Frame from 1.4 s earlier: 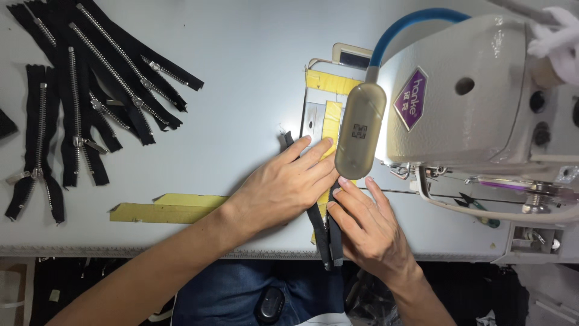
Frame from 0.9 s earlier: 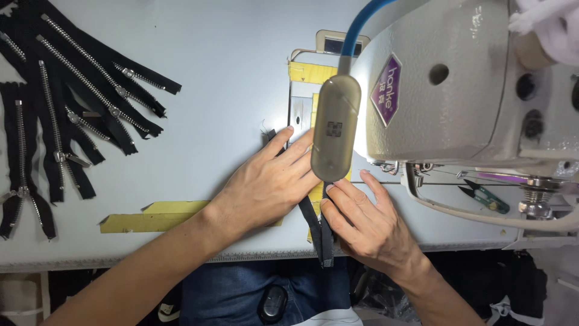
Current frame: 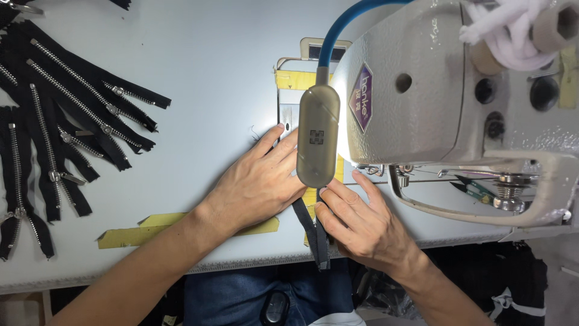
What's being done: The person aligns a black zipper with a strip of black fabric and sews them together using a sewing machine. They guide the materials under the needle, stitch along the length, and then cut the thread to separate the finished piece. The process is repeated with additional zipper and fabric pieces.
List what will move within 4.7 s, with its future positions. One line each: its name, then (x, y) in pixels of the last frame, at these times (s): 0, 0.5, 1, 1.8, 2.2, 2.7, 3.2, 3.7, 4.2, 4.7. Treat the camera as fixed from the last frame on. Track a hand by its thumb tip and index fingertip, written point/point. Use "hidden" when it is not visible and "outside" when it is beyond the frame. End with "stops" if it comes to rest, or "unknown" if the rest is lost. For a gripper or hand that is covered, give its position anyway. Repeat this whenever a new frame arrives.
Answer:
black zipper with metal teeth: (303, 206) (302, 197) (305, 172) (303, 178) (306, 183) (306, 181) (307, 177) (313, 152) (311, 165) (315, 156)
black fabric strip: (321, 216) (327, 208) (331, 195) (323, 206) (324, 207) (324, 209) (326, 211) (333, 175) (319, 172) (321, 169)
left hand: (313, 174)/(309, 167) (298, 167)/(307, 161) (309, 214)/(318, 197) (306, 188)/(318, 175) (309, 184)/(318, 176) (319, 190)/(329, 182) (320, 197)/(331, 178) (314, 169)/(324, 154) (313, 142)/(312, 140) (312, 150)/(304, 143)
right hand: (331, 213)/(320, 206) (331, 204)/(323, 190) (336, 204)/(330, 192) (326, 211)/(320, 193) (330, 210)/(322, 194) (334, 209)/(323, 195) (333, 207)/(327, 199) (355, 187)/(364, 210) (321, 192)/(319, 177) (327, 198)/(320, 180)

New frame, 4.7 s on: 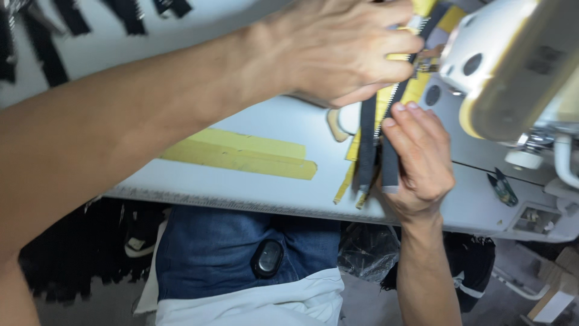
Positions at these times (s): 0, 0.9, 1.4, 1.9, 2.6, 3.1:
black zipper with metal teeth: (391, 91) (393, 98) (396, 94) (399, 69) (403, 68) (417, 54)
black fabric strip: (396, 109) (401, 112) (404, 111) (407, 93) (418, 75) (415, 76)
left hand: (385, 83)/(380, 70) (382, 104)/(393, 87) (398, 106)/(395, 96) (390, 90)/(391, 77) (389, 152)/(403, 129) (404, 132)/(407, 113)
right hand: (394, 146)/(387, 122) (403, 140)/(393, 124) (412, 138)/(397, 117) (402, 121)/(398, 101) (429, 115)/(436, 104) (417, 123)/(440, 118)

